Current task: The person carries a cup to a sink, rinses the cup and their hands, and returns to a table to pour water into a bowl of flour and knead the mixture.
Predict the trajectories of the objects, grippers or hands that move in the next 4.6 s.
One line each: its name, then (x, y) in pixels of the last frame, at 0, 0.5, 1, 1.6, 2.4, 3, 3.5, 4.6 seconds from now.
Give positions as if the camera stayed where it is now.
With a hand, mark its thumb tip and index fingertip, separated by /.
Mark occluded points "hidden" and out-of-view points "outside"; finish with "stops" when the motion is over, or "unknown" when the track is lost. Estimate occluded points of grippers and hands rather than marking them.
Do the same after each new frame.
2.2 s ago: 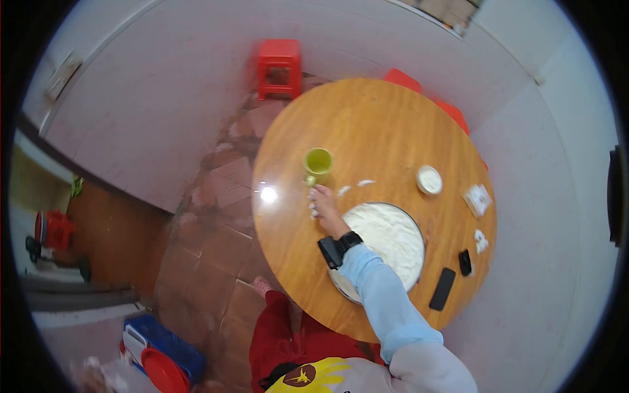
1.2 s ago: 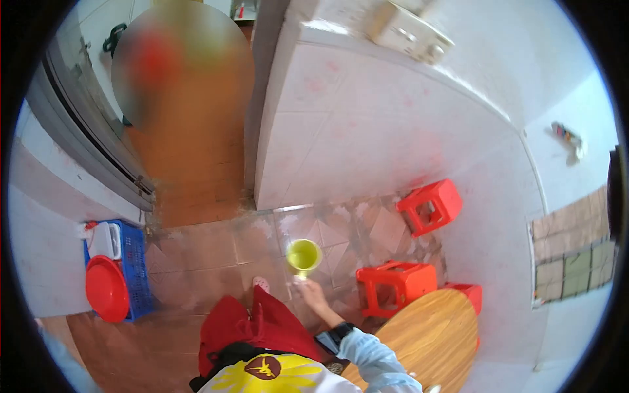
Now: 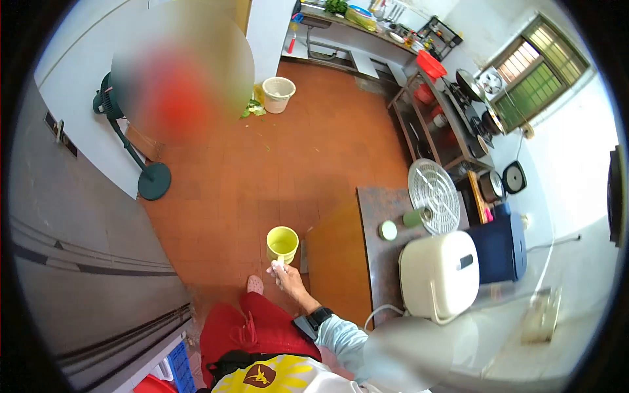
yellow-green plastic cup: (282, 244) (299, 133) (338, 93) (352, 52) (351, 29) (332, 8) (324, 5) (312, 8)
left hand: (214, 329)/(212, 322) (237, 173)/(236, 177) (294, 90)/(292, 95) (317, 55)/(315, 59) (335, 23)/(334, 26) outside outside (324, 0)/outside
right hand: (274, 262)/(268, 270) (289, 146)/(283, 154) (332, 97)/(327, 100) (349, 54)/(345, 57) (350, 30)/(347, 33) (332, 10)/(330, 13) (325, 6)/(325, 9) (316, 12)/(315, 11)

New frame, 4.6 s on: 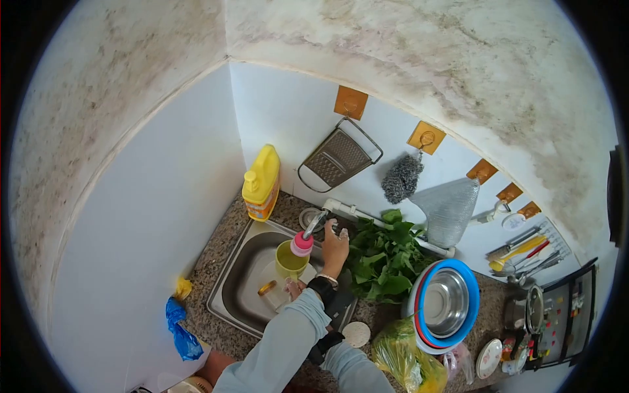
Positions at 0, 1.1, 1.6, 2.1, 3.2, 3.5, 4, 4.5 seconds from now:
yellow-green plastic cup: (290, 259) (296, 257) (296, 258) (299, 260) outside outside hidden hidden
metal faucet handle: (331, 223) (330, 228) (331, 229) (332, 226) (356, 296) hidden hidden hidden
left hand: (344, 230)/(333, 221) (326, 240)/(335, 241) (327, 238)/(336, 239) (331, 223)/(338, 230) (366, 384)/(360, 385) outside unknown
right hand: (286, 298)/(287, 290) (286, 289)/(289, 283) (288, 293)/(291, 288) (294, 302)/(296, 298) outside outside unknown

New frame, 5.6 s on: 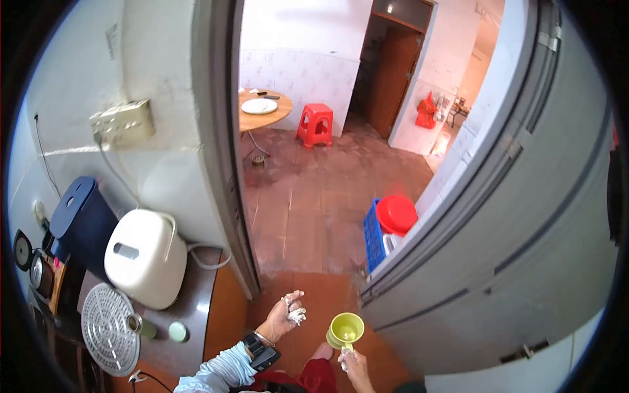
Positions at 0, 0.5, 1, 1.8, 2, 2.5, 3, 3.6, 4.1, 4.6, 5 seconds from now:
yellow-green plastic cup: (345, 331) (341, 195) (323, 128) (288, 91) (280, 88) (271, 87) (266, 85) stops
left hand: (296, 292)/(299, 296) (280, 214)/(281, 217) (282, 138)/(283, 139) (262, 110)/(262, 111) (257, 103)/(258, 104) (257, 101)/(256, 101) (260, 104)/(255, 101) (256, 108)/(252, 107) (257, 102)/(253, 101) stops
right hand: (344, 351)/(339, 356) (346, 217)/(346, 226) (328, 146)/(328, 151) (293, 101)/(293, 105) (286, 98)/(286, 101) (278, 95)/(280, 98) (272, 92)/(274, 94) stops

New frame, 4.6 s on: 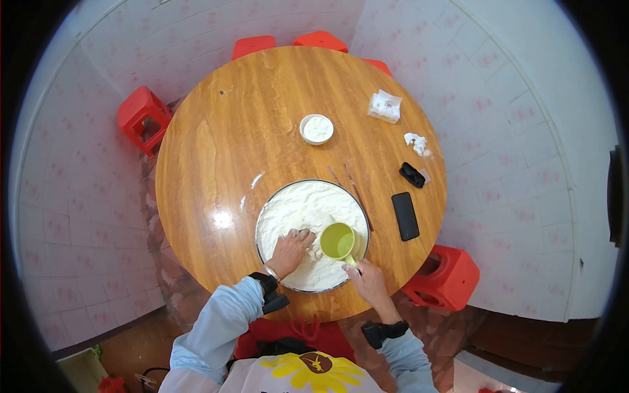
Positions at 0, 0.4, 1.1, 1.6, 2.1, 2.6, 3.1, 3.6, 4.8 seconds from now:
yellow-green plastic cup: (340, 243) (338, 241) (338, 237) (338, 235) (348, 233) (244, 179) (217, 173) stops
lump of white dough: (313, 239) (309, 247) (307, 250) (307, 250) (312, 245) (298, 249) (305, 241) stops
left hand: (303, 248)/(311, 236) (298, 252)/(303, 244) (289, 266)/(290, 250) (293, 270)/(292, 240) (295, 263)/(299, 221) (287, 269)/(285, 246) (278, 272)/(275, 252) (282, 267)/(282, 250) (299, 279)/(280, 265)
right hand: (346, 267)/(350, 268) (341, 266)/(348, 262) (339, 263)/(348, 258) (343, 260)/(348, 258) (352, 261)/(354, 260) (256, 199)/(264, 208) (223, 187)/(228, 198) (268, 188)/(269, 185) (351, 243)/(349, 231)

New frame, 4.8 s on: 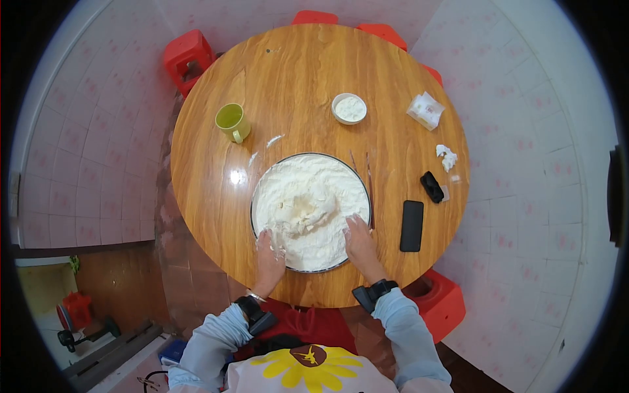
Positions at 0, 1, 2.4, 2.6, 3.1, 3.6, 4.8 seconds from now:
left hand: (281, 251)/(268, 230) (302, 243)/(306, 236) (276, 225)/(271, 215) (280, 237)/(276, 228) (303, 245)/(305, 240) (291, 204)/(288, 196) (299, 215)/(289, 200)
right hand: (346, 232)/(349, 219) (317, 239)/(315, 235) (346, 224)/(352, 215) (334, 236)/(339, 228) (312, 246)/(314, 242) (319, 204)/(323, 197) (308, 217)/(327, 181)

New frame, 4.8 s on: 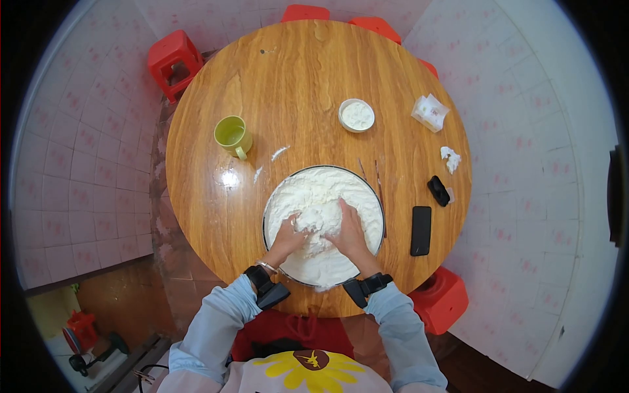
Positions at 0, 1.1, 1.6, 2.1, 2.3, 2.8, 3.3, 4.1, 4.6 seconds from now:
left hand: (313, 232)/(300, 215) (311, 239)/(298, 216) (309, 241)/(302, 211) (306, 228)/(302, 217) (311, 237)/(309, 222) (309, 233)/(305, 214) (303, 220)/(305, 217) (307, 237)/(303, 216) (314, 226)/(309, 205)
right hand: (324, 234)/(341, 198) (332, 231)/(332, 205) (327, 223)/(332, 204) (342, 233)/(336, 210) (338, 235)/(338, 208) (327, 234)/(323, 213) (335, 235)/(327, 217) (326, 239)/(327, 216) (337, 222)/(342, 199)

